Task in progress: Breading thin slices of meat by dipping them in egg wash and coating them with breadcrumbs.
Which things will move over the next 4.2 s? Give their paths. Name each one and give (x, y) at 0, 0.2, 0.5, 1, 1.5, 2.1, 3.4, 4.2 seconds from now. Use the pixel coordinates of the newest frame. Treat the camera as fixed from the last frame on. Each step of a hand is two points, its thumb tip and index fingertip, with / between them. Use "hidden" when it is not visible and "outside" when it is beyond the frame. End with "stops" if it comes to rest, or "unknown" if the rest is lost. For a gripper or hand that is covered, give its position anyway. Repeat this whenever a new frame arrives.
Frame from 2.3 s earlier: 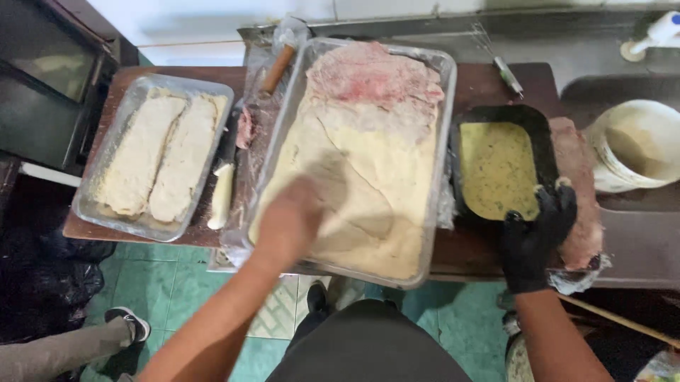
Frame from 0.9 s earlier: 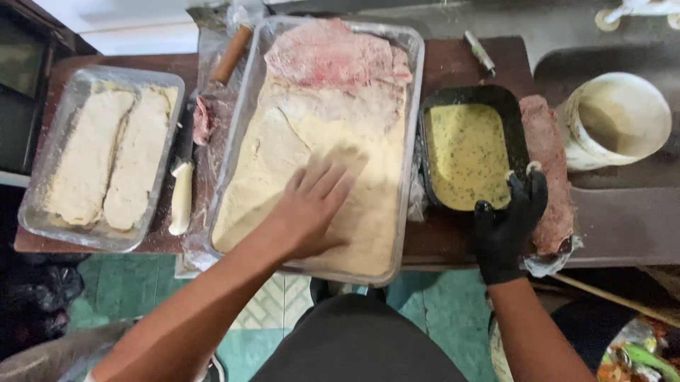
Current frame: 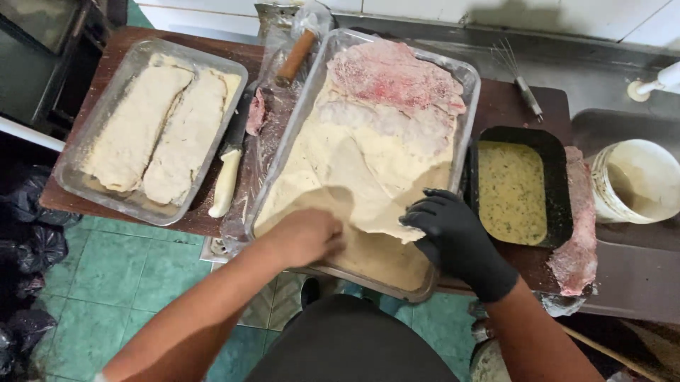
long breaded meat slice: (372, 193) (378, 200) (384, 203) (391, 201) (386, 200) (374, 194) (194, 155) (219, 143)
left hand: (343, 240)/(334, 237) (340, 199)/(333, 170) (404, 168)/(399, 125) (416, 168)/(413, 118) (412, 191)/(408, 139) (400, 190)/(397, 147) (179, 191)/(172, 166) (235, 214)/(239, 198)
right hand: (417, 245)/(404, 224) (424, 253)/(410, 233) (424, 256)/(411, 238) (426, 260)/(415, 242) (424, 258)/(413, 240) (421, 247)/(407, 222) (199, 98)/(200, 88) (612, 248)/(627, 243)

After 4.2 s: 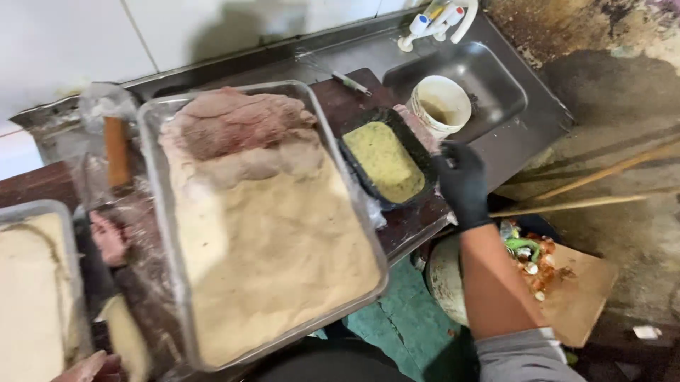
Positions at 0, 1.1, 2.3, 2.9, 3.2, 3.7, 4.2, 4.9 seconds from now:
thin oblong meat slice: (423, 133) (438, 141) (431, 127) (516, 61) (432, 102) (372, 152) (376, 159) (374, 164)
left hand: (125, 365)/(115, 345) (221, 369)/(201, 349) (302, 224)/(280, 193) (281, 270)/(247, 241) (282, 285)/(241, 261) (283, 293)/(243, 271) (282, 295)/(249, 272) (285, 302)/(256, 282)
right hand: (431, 155)/(435, 147) (390, 119)/(387, 107) (427, 115)/(430, 114) (503, 67)/(515, 56) (415, 93)/(414, 75) (352, 127)/(346, 119) (362, 151)/(356, 149) (340, 142)/(327, 138)

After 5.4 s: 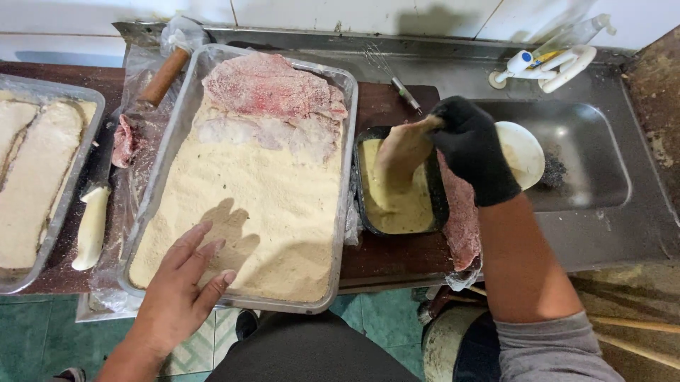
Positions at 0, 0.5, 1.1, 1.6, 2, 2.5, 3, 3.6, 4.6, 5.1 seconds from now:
thin oblong meat slice: (402, 154) (436, 135) (440, 149) (426, 171) (429, 102) (417, 146) (425, 148) (289, 170) (240, 201) (253, 209)
left hand: (228, 276)/(217, 243) (221, 278)/(215, 246) (173, 286)/(173, 249) (170, 295)/(166, 258) (174, 294)/(167, 261) (178, 290)/(172, 257) (173, 286)/(165, 252) (139, 289)/(140, 250) (198, 218)/(198, 206) (180, 251)/(191, 218)
right hand: (431, 137)/(432, 123) (478, 112)/(491, 97) (494, 134)/(512, 121) (480, 127)/(489, 113) (474, 90)/(489, 75) (472, 96)/(483, 82) (470, 132)/(483, 114) (316, 180)/(314, 167) (301, 178)/(288, 170) (325, 184)/(306, 178)

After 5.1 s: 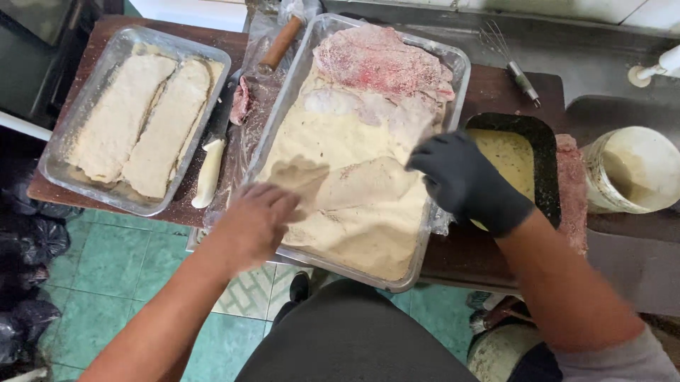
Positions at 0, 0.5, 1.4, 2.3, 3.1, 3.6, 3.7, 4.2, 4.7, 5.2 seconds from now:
thin oblong meat slice: (356, 186) (356, 186) (356, 186) (356, 186) (356, 186) (356, 186) (356, 186) (359, 199) (298, 116) (342, 192)
left hand: (287, 222)/(300, 193) (402, 247)/(392, 240) (333, 176)/(329, 169) (380, 233)/(401, 183) (374, 238)/(399, 191) (402, 226)/(424, 182) (404, 218)/(424, 175) (398, 194)/(402, 177) (306, 125)/(294, 100) (312, 192)/(294, 176)
right hand: (430, 177)/(411, 169) (498, 203)/(501, 181) (524, 231)/(578, 237) (524, 225)/(574, 225) (522, 231)/(575, 238) (519, 236)/(572, 243) (520, 237)/(572, 244) (527, 244)/(579, 247) (519, 227)/(565, 227) (511, 226)/(561, 216)

